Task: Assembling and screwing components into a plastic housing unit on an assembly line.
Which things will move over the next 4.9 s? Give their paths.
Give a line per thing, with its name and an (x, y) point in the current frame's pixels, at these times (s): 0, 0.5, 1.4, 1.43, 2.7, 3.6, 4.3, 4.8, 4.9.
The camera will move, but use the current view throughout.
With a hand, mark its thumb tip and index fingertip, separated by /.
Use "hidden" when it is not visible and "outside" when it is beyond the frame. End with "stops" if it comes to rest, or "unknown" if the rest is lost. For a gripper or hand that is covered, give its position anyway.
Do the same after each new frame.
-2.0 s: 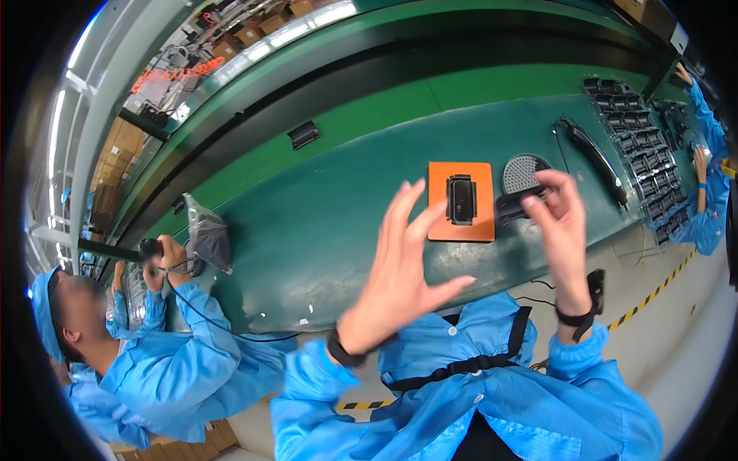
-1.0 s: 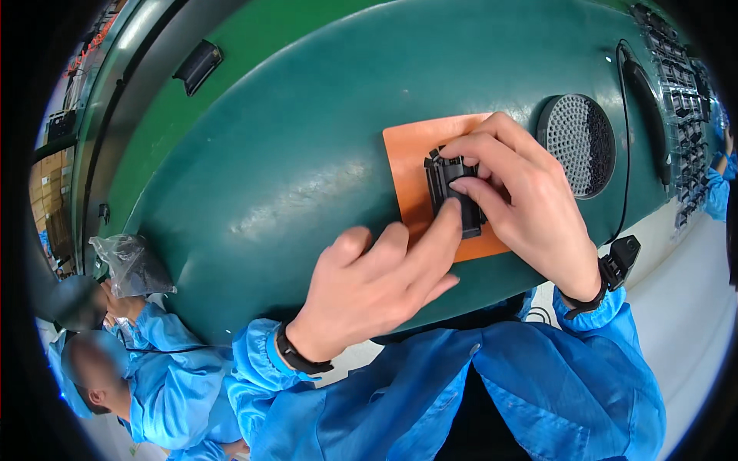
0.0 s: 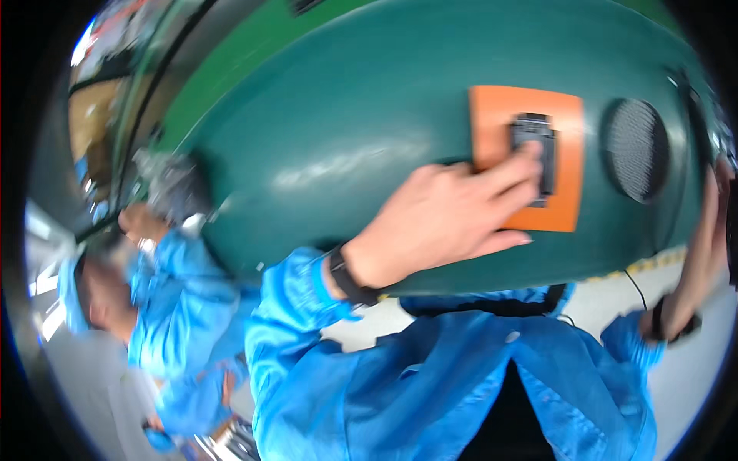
black plastic housing: (533, 158) (516, 148) (498, 148) (500, 149) (488, 171) (504, 168) (526, 158) stops
black electric screwdriver: (696, 129) (696, 129) (696, 129) (696, 129) (709, 121) (709, 129) (636, 103) (625, 109) (624, 112)
left hand: (502, 233)/(513, 175) (517, 184)/(507, 160) (499, 213)/(503, 157) (497, 217)/(502, 158) (483, 233)/(487, 172) (489, 230)/(495, 171) (496, 227)/(508, 178) stops
right hand: (686, 190)/(691, 169) (395, 298)/(399, 226) (622, 222)/(635, 202) (659, 189)/(680, 174) unknown

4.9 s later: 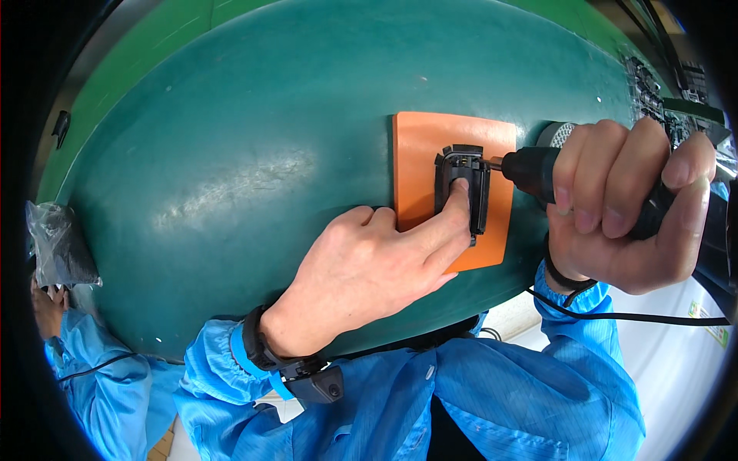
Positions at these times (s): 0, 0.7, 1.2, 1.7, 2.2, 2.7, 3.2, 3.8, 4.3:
black plastic housing: (464, 191) (463, 190) (435, 197) (423, 202) (428, 201) (455, 195) (463, 190) stops
black electric screwdriver: (634, 194) (638, 216) (704, 191) (689, 172) (682, 169) (689, 237) (599, 312) (563, 329) (592, 367)
left hand: (427, 265)/(442, 216) (426, 267)/(443, 216) (420, 268)/(429, 209) (414, 270)/(424, 208) (419, 271)/(425, 210) (426, 267)/(441, 211) (421, 272)/(445, 212) (421, 269)/(441, 216) (422, 262)/(444, 208)
right hand: (701, 189)/(673, 182) (683, 185)/(640, 174) (723, 187)/(707, 185) (699, 169)/(680, 154) (689, 153)/(665, 150) unknown

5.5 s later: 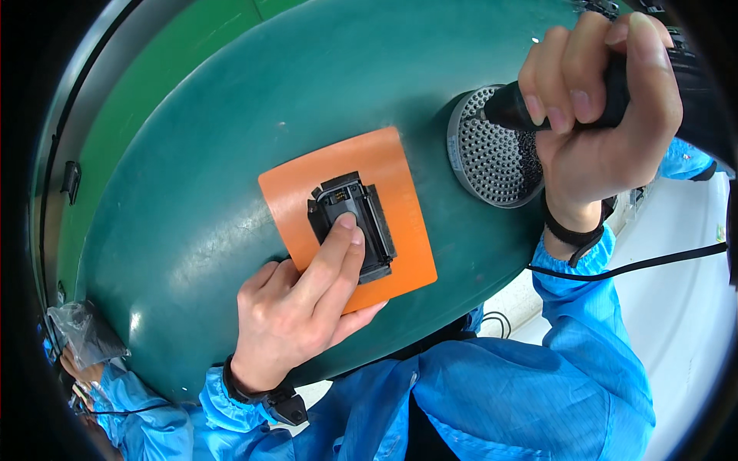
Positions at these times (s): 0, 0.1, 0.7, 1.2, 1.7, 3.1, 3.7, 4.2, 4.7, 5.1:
black plastic housing: (352, 229) (353, 228) (361, 220) (397, 208) (397, 206) (355, 221) (352, 224) (367, 219) stops
black electric screwdriver: (611, 98) (612, 95) (618, 104) (514, 273) (469, 279) (629, 99) (607, 95) (643, 136) (425, 409) (404, 371)
left hand: (368, 293)/(345, 241) (364, 288)/(348, 242) (370, 289)/(354, 235) (389, 288)/(381, 235) (384, 285)/(378, 239) (364, 291)/(349, 236) (374, 302)/(344, 236) (370, 296)/(352, 230) (376, 293)/(356, 226) (382, 294)/(351, 232)
right hand: (666, 66)/(608, 35) (666, 68)/(608, 33) (677, 83)/(630, 63) (713, 286)/(593, 350) (626, 204)/(442, 272) (673, 66)/(623, 45) unknown

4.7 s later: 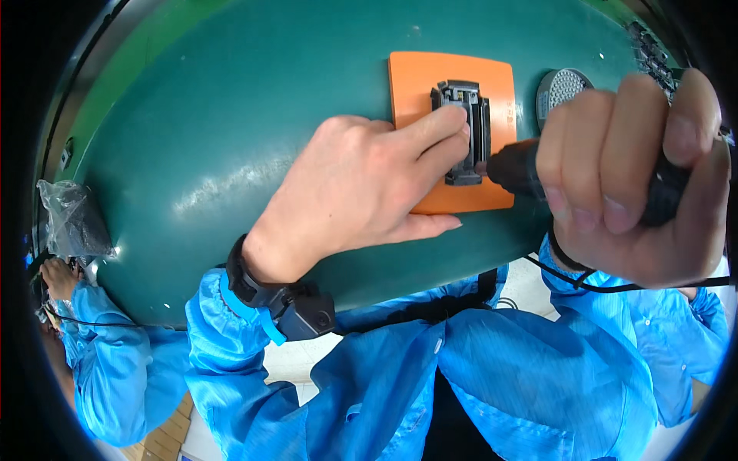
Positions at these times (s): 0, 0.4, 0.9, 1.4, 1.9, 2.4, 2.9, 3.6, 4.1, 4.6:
black plastic housing: (461, 131) (460, 130) (461, 126) (462, 121) (459, 120) (458, 121) (455, 118) (454, 133) (387, 57) outside
black electric screwdriver: (634, 179) (605, 163) (596, 161) (593, 175) (594, 167) (594, 156) (610, 132) (613, 77) (604, 70) (597, 72)
left hand: (442, 218)/(445, 143) (451, 218)/(440, 145) (450, 213)/(448, 137) (444, 202)/(445, 136) (444, 201)/(441, 138) (445, 198)/(443, 135) (444, 200)/(444, 129) (412, 148)/(426, 133) (373, 47)/(370, 33) (180, 3)/outside
right hand: (723, 169)/(685, 158) (686, 115)/(635, 131) (689, 129)/(625, 147) (696, 146)/(616, 151) (719, 162)/(645, 131) (682, 129)/(623, 112) (656, 132)/(605, 97) (613, 87)/(623, 95) (606, 83)/(619, 84) (601, 88)/(614, 88)

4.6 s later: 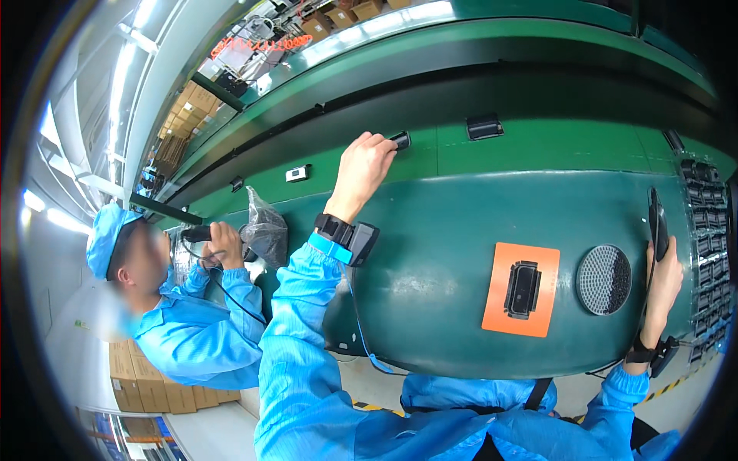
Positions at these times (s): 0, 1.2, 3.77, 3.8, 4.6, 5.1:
black electric screwdriver: (657, 228) (662, 227) (661, 239) (662, 240) (661, 255) (643, 260)
black plastic housing: hidden hidden (520, 291) (521, 291) (508, 297) (503, 299)
left hand: (391, 154)/(393, 147) (342, 155)/(320, 149) (498, 335)/(516, 304) (497, 334)/(516, 304) (496, 336)/(505, 301) (487, 337)/(498, 301)
right hand: (655, 244)/(668, 239) (660, 242)/(671, 237) (668, 260)/(687, 247) (665, 260)/(683, 245) (678, 240)/(664, 232) (683, 259)/(656, 243)

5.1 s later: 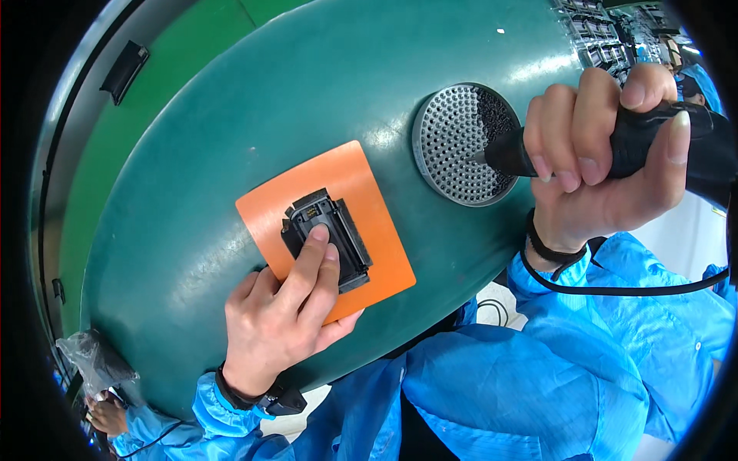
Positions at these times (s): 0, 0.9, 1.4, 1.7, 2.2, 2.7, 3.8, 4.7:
black electric screwdriver: (623, 144) (599, 151) (594, 165) (655, 204) (339, 354) (294, 356) (624, 146) (587, 103)
black plastic housing: (326, 243) (330, 240) (327, 239) (338, 229) (348, 221) (348, 219) (338, 231) (338, 232)
left hand: (342, 301)/(319, 258) (343, 300)/(323, 253) (344, 296)/(323, 254) (345, 297)/(327, 248) (353, 299)/(336, 253) (352, 299)/(335, 253) (345, 298)/(327, 250) (346, 300)/(329, 250)
right hand: (690, 141)/(638, 100) (678, 137)/(622, 102) (665, 143)/(618, 111) unknown

